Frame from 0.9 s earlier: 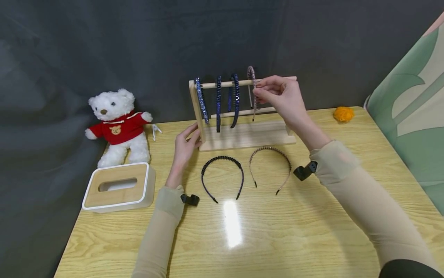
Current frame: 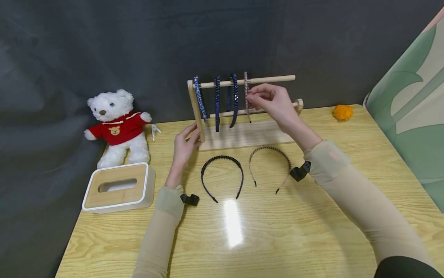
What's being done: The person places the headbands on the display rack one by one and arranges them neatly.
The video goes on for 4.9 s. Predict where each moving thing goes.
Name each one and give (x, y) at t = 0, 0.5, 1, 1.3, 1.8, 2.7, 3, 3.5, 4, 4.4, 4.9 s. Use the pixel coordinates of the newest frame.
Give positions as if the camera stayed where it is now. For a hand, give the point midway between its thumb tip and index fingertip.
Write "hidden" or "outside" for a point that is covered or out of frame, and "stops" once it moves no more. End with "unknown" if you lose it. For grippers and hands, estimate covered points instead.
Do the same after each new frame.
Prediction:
right hand: (253, 95) (258, 92) (269, 102) (275, 115) (280, 137) (286, 153) (286, 154) (287, 155) (287, 154) (288, 154) (289, 150)

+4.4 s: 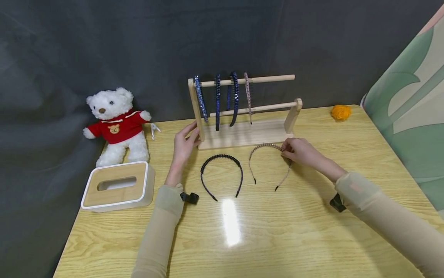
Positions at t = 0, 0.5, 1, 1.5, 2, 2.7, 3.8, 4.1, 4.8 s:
rose-gold toothed headband: (269, 144) (271, 143) (275, 135) (281, 131) (284, 130) (286, 127) (296, 111) (300, 106) (316, 86)
right hand: (287, 153) (289, 149) (292, 144) (299, 141) (301, 138) (303, 137) (309, 130) (312, 126) (325, 112)

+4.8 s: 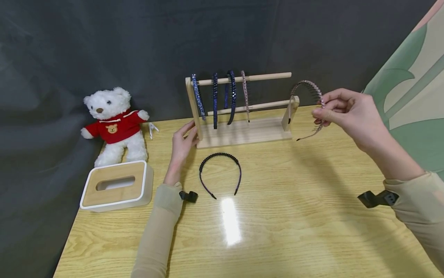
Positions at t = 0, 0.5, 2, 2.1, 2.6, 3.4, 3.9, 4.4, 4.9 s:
rose-gold toothed headband: (312, 83) (321, 74) (322, 51) (319, 50) (308, 50) (280, 59) (268, 67) (264, 73) (264, 73)
right hand: (321, 109) (327, 100) (327, 77) (324, 77) (312, 75) (285, 82) (274, 87) (269, 91) (270, 92)

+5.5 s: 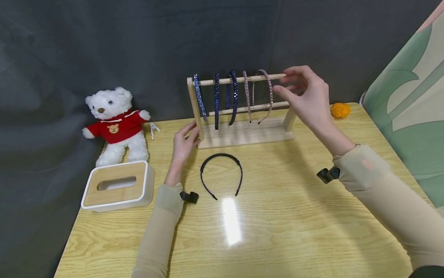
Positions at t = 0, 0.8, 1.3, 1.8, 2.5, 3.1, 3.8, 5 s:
black toothed headband: (221, 155) (221, 155) (221, 155) (221, 155) (222, 155) (229, 144) (235, 139) (260, 122)
right hand: (283, 81) (243, 130) (230, 152) (229, 155) (232, 156) (241, 147) (250, 146) (277, 132)

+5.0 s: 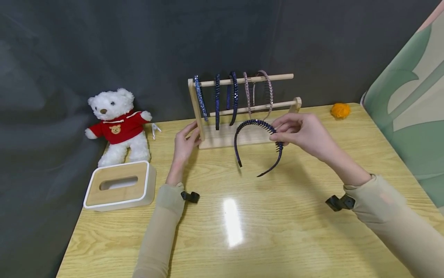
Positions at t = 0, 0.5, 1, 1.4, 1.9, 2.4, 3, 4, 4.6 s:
black toothed headband: (260, 123) (274, 118) (288, 108) (299, 104) (311, 95) (321, 87) (327, 77) (321, 58) (302, 59)
right hand: (277, 132) (290, 129) (306, 121) (316, 117) (331, 111) (339, 103) (342, 93) (333, 72) (312, 73)

